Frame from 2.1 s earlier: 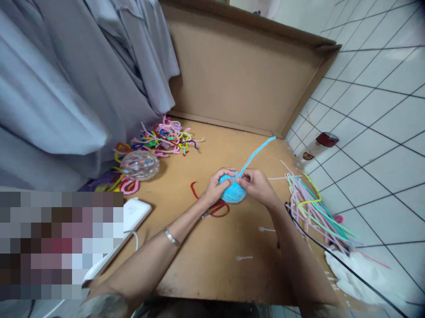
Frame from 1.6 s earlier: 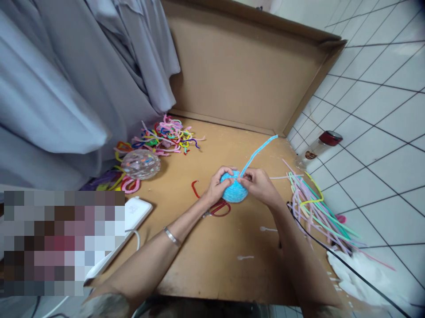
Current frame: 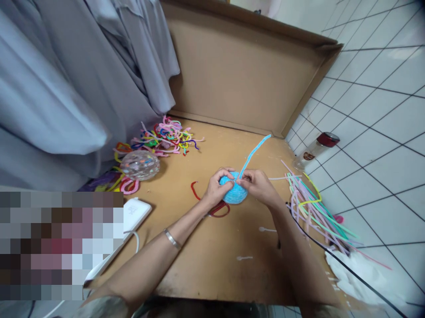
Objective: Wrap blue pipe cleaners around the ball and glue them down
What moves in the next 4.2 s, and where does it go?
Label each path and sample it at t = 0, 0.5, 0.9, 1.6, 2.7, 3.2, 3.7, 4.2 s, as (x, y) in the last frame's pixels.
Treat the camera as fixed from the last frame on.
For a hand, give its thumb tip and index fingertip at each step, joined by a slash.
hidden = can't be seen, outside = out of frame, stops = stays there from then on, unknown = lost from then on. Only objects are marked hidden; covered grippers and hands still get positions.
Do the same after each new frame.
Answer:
right hand: (237, 181)/(242, 185) (237, 181)/(243, 185) (238, 183)/(241, 186) (240, 186)/(243, 186) (237, 184)/(235, 175) (236, 177)/(236, 175) stops

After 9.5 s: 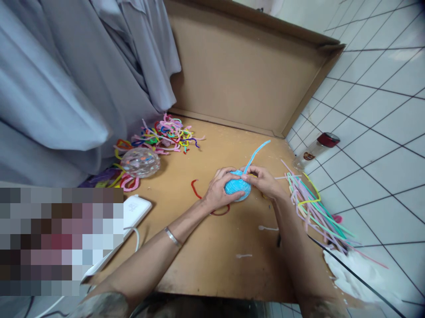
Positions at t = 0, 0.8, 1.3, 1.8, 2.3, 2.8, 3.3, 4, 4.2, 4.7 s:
ball wrapped in blue pipe cleaner: (238, 186) (238, 186) (237, 186) (237, 187) (237, 187) (235, 182) (229, 178) (231, 181) stops
yellow hot glue gun: (256, 178) (256, 178) (256, 178) (256, 178) (256, 178) (258, 179) (258, 179) (271, 159) (262, 162) (257, 163)
left hand: (243, 194)/(240, 179) (242, 192)/(240, 179) (243, 192)/(240, 179) (243, 192)/(240, 179) (243, 193)/(240, 180) (240, 189)/(233, 174) (233, 179)/(223, 168) (236, 186)/(227, 172) (236, 189)/(229, 172) (237, 191)/(232, 173)
right hand: (241, 177)/(246, 180) (241, 177)/(246, 180) (242, 181)/(243, 180) (240, 179)/(239, 180) (240, 179)/(237, 180) (245, 170)/(240, 170) (251, 180)/(262, 184) (273, 165)/(279, 162) (263, 168)/(268, 166) (263, 169)/(265, 166)

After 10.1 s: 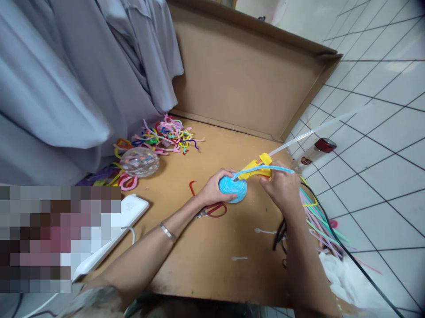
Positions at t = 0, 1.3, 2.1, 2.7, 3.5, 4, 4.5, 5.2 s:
yellow hot glue gun: (257, 168) (257, 168) (258, 168) (263, 167) (256, 182) hidden hidden hidden
left hand: (236, 198)/(233, 180) (237, 198)/(233, 179) (236, 199)/(233, 179) (236, 197)/(233, 178) (236, 195)/(234, 178) (238, 198)/(237, 181) (238, 199)/(238, 182) (233, 183)/(237, 181)
right hand: (265, 175)/(265, 172) (264, 175)/(263, 172) (266, 176)/(265, 172) (265, 174)/(268, 170) (253, 182)/(260, 180) (237, 177)/(238, 178) (239, 179)/(242, 183) (241, 182)/(244, 186)

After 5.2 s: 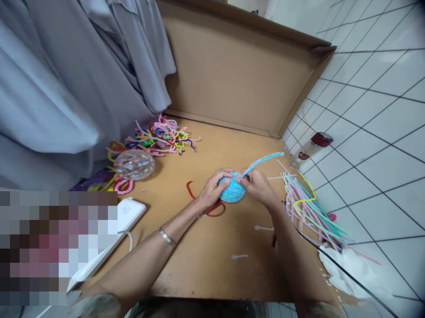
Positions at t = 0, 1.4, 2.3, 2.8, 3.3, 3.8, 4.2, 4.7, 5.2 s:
left hand: (230, 181)/(235, 180) (229, 180)/(229, 178) (231, 182)/(231, 179) (229, 182)/(226, 177) (230, 181)/(225, 176) (228, 180)/(229, 178) (231, 186)/(233, 183) (236, 193)/(234, 178) (233, 194)/(234, 178)

